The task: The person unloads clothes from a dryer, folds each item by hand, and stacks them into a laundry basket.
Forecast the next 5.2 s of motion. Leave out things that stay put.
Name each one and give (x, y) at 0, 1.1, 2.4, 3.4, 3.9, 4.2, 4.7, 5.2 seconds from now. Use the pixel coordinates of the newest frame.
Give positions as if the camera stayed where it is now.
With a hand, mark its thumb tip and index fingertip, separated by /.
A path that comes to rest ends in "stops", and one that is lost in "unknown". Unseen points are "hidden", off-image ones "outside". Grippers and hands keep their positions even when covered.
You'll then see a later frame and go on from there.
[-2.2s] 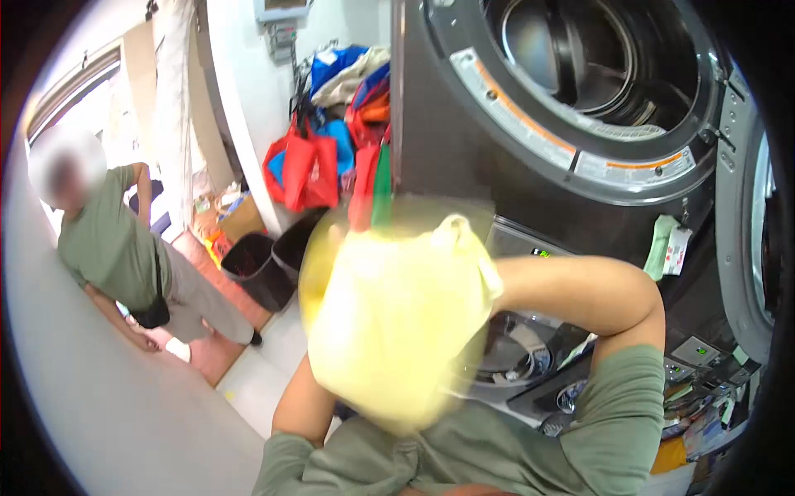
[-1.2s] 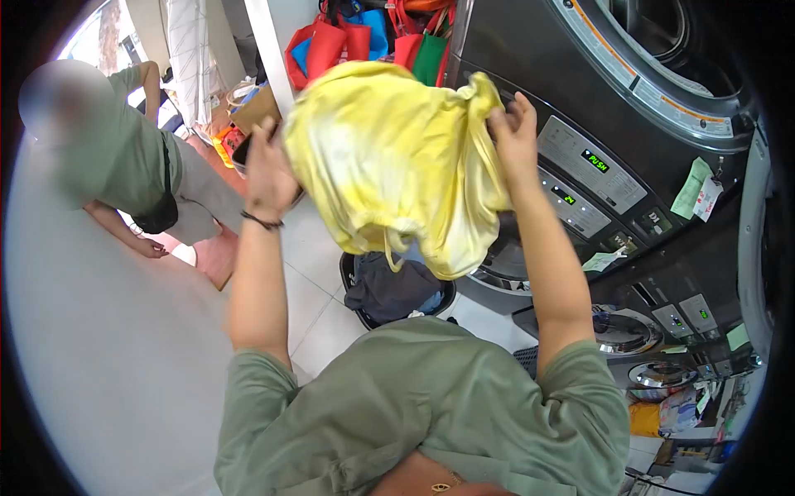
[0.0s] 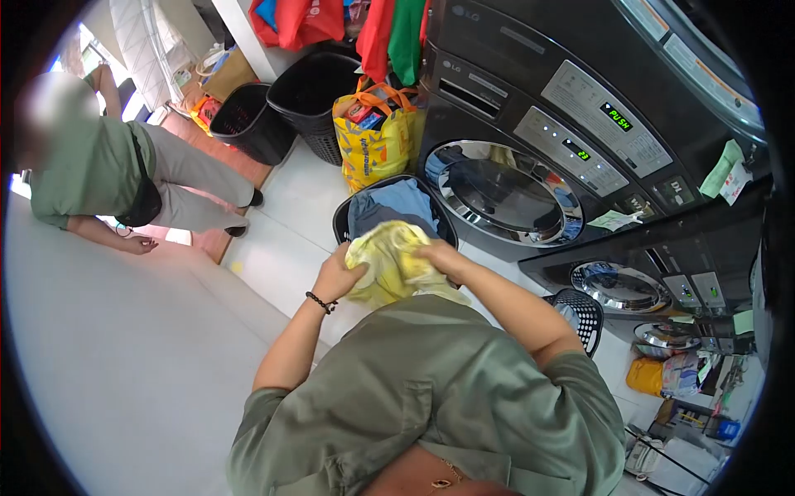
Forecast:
yellow tie-dye top: (395, 263) (363, 224) stops
black garment: hidden outside outside hidden hidden hidden (408, 212) (342, 276)
royal blue garment: hidden outside outside hidden hidden hidden (451, 153) (341, 238)
leopard print garment: hidden hidden hidden hidden hidden hidden (402, 123) (400, 178)
left hand: (369, 273)/(364, 254) (619, 31)/(616, 4) (619, 30)/(615, 10) (617, 13)/outside (613, 31)/outside (603, 38)/outside (423, 196)/(424, 161) (346, 256)/(341, 240)

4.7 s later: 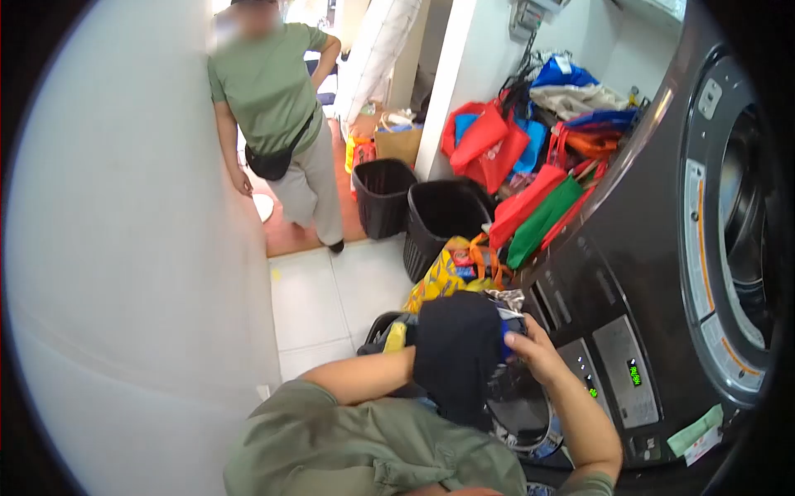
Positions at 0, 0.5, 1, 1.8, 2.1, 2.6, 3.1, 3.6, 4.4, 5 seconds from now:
black garment: (457, 353) (355, 358) (353, 365) (359, 370) (361, 338) (414, 321) (442, 342) (397, 355) (446, 381) (421, 296)
royal blue garment: (511, 337) (393, 334) (398, 333) (478, 327) (435, 342) (446, 355) stops
leopard print garment: (507, 304) (472, 330) (447, 339) (453, 369) (453, 369) hidden hidden hidden hidden hidden
left hand: (474, 351)/(490, 330) (383, 348)/(388, 335) (357, 325)/(367, 321) (360, 345)/(372, 348) (379, 328)/(392, 332) (371, 284)/(367, 274) (349, 311)/(361, 304) (350, 332)/(358, 325) (448, 384)/(436, 321) (440, 300)/(429, 276)
right hand: (506, 337)/(508, 317) (488, 312)/(482, 314) (447, 358)/(463, 338) (488, 297)/(484, 292) (439, 357)/(451, 331) (503, 324)/(501, 315) (549, 380)/(551, 364) (490, 387)/(488, 376) (520, 328)/(546, 311) (465, 335)/(464, 320)

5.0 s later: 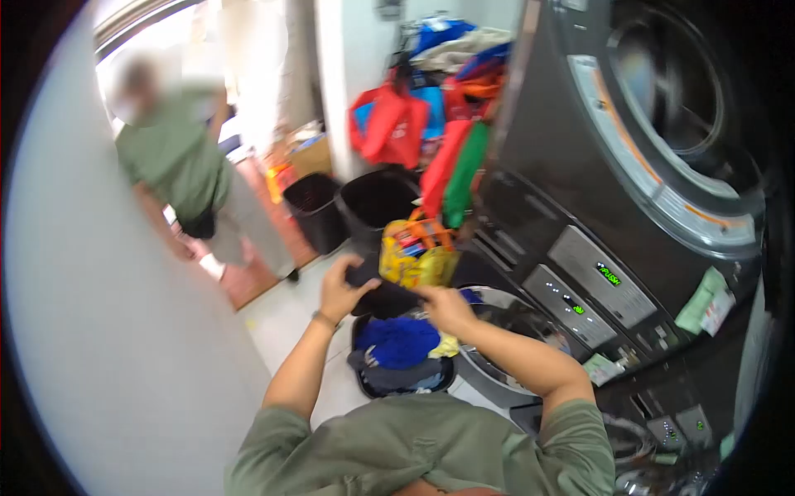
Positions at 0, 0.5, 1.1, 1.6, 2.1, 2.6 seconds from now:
black garment: (383, 288) (405, 338) (405, 338) (405, 338) hidden hidden
left hand: (380, 282)/(361, 264) (417, 349)/(414, 351) (467, 331)/(463, 334) (589, 189)/(596, 173) (620, 180)/(616, 163) (617, 178)/(615, 162)
right hand: (421, 304)/(415, 291) (652, 84)/(653, 77) (659, 162)/(664, 159) (663, 103)/(663, 88) (623, 117)/(626, 131) (646, 152)/(646, 164)

